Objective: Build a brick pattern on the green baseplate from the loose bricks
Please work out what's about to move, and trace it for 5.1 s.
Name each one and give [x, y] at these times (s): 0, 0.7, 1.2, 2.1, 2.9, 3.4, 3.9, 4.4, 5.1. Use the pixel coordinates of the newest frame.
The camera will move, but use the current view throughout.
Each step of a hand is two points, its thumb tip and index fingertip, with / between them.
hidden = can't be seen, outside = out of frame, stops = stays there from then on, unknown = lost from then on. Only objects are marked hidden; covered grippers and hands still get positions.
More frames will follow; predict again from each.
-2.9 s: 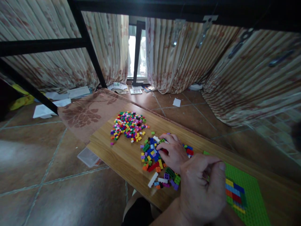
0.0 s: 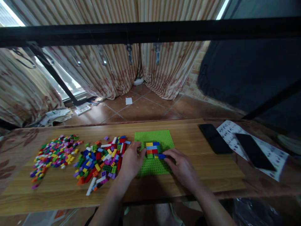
left hand: [143, 149]/[142, 144] [150, 153]/[147, 147] [152, 153]/[146, 145] [152, 153]/[147, 146] [146, 149]/[145, 143] [156, 159]/[162, 155] [174, 202]/[176, 182] [169, 191]/[172, 177] [128, 146]/[129, 143]
right hand: [165, 158]/[161, 157] [161, 157]/[157, 155] [165, 154]/[164, 150] [160, 154]/[161, 151] [171, 144]/[169, 145] unknown

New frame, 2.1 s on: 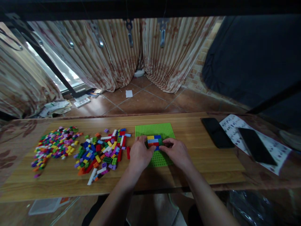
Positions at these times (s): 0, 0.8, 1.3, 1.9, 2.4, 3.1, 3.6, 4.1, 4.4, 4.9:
small lavender brick: hidden hidden hidden hidden hidden [130, 152] [148, 146] [151, 149] [167, 144] [163, 148]
left hand: [153, 146]/[147, 139] [146, 142]/[145, 136] [157, 152]/[163, 148] [175, 195]/[178, 175] [170, 183]/[174, 169] [128, 138]/[129, 135] [146, 144]/[146, 142] [153, 149]/[153, 144] [148, 144]/[147, 140] [149, 148]/[147, 140]
right hand: [160, 146]/[162, 143] [172, 137]/[170, 138] unknown

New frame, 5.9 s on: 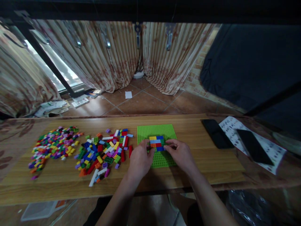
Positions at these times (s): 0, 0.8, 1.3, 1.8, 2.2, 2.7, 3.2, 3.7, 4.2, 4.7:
long white brick: [94, 178] [94, 178] [94, 178] [94, 178] [94, 178] [94, 178] [94, 178] [96, 179] [97, 163] [97, 161]
left hand: [152, 149]/[151, 142] [142, 145]/[145, 138] [144, 145]/[145, 137] [140, 143]/[142, 136] [123, 135]/[123, 130] [100, 135]/[99, 131] [63, 140]/[62, 137] [38, 154]/[31, 152] [41, 151]/[37, 149] [52, 146]/[48, 145]
right hand: [165, 146]/[165, 143] [172, 140]/[168, 136] [160, 153]/[156, 134] [158, 158]/[154, 137] [160, 157]/[155, 140] [156, 158]/[149, 142] [125, 168]/[119, 163] [87, 211]/[81, 206] [100, 183]/[92, 178] [130, 157]/[127, 146]

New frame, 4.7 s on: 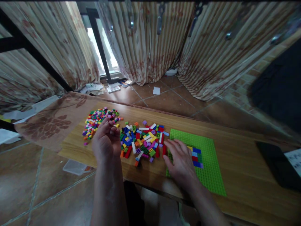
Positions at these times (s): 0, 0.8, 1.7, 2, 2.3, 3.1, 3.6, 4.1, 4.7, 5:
long red brick: [164, 150] [159, 149] [191, 147] [192, 154] [190, 153] [187, 150] stops
left hand: [110, 122]/[108, 120] [129, 121]/[128, 118] [197, 145]/[198, 146] [198, 148]/[198, 146] [193, 145]/[193, 142] [181, 144]/[185, 148] [187, 148]/[185, 147] [186, 149]/[186, 149] [186, 148]/[186, 148] [175, 133]/[177, 135]
right hand: [166, 154]/[164, 142] [161, 153]/[155, 144] [194, 152]/[193, 139] [192, 160]/[192, 143] [189, 159]/[190, 144] [186, 157]/[187, 144] [185, 158]/[185, 145] [185, 158]/[185, 145] [185, 158]/[186, 143] [206, 144]/[204, 139]

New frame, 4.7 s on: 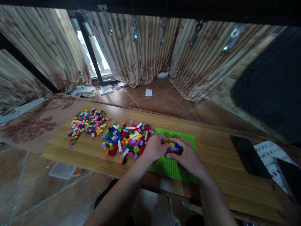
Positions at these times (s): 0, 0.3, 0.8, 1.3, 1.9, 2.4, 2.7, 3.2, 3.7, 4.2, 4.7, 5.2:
long red brick: hidden hidden [141, 150] [141, 150] [140, 149] [141, 143] [143, 144] [143, 142] [147, 141] [150, 139] [148, 140] [148, 145]
left hand: [168, 144]/[169, 145] [157, 131]/[159, 133] [121, 116]/[121, 116] [110, 118]/[110, 117] [109, 118]/[110, 116] [122, 120]/[121, 118] [127, 120]/[127, 119] [131, 121]/[129, 119] [142, 125]/[140, 125] [151, 133]/[152, 137] [151, 133]/[151, 139] [152, 136]/[153, 140]
right hand: [168, 153]/[169, 140] [184, 139]/[183, 135] [155, 155]/[149, 153] [144, 155]/[140, 148] [139, 153]/[137, 148] [147, 147]/[143, 145] [146, 149]/[144, 146] [147, 147]/[144, 146] [152, 146]/[147, 142] [155, 144]/[152, 140] [150, 146]/[150, 139] [146, 151]/[150, 135]

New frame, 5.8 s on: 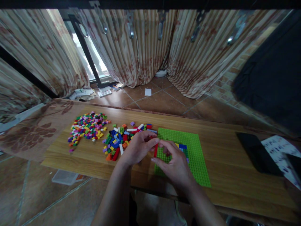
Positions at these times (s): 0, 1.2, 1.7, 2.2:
long red brick: [156, 151] [174, 148] stops
left hand: [161, 140]/[160, 140] [174, 147]/[173, 146] [173, 147]/[172, 146] [170, 142]/[171, 146]
right hand: [154, 158]/[156, 143] [172, 155]/[174, 143] [172, 155]/[173, 143] [180, 147]/[181, 138]

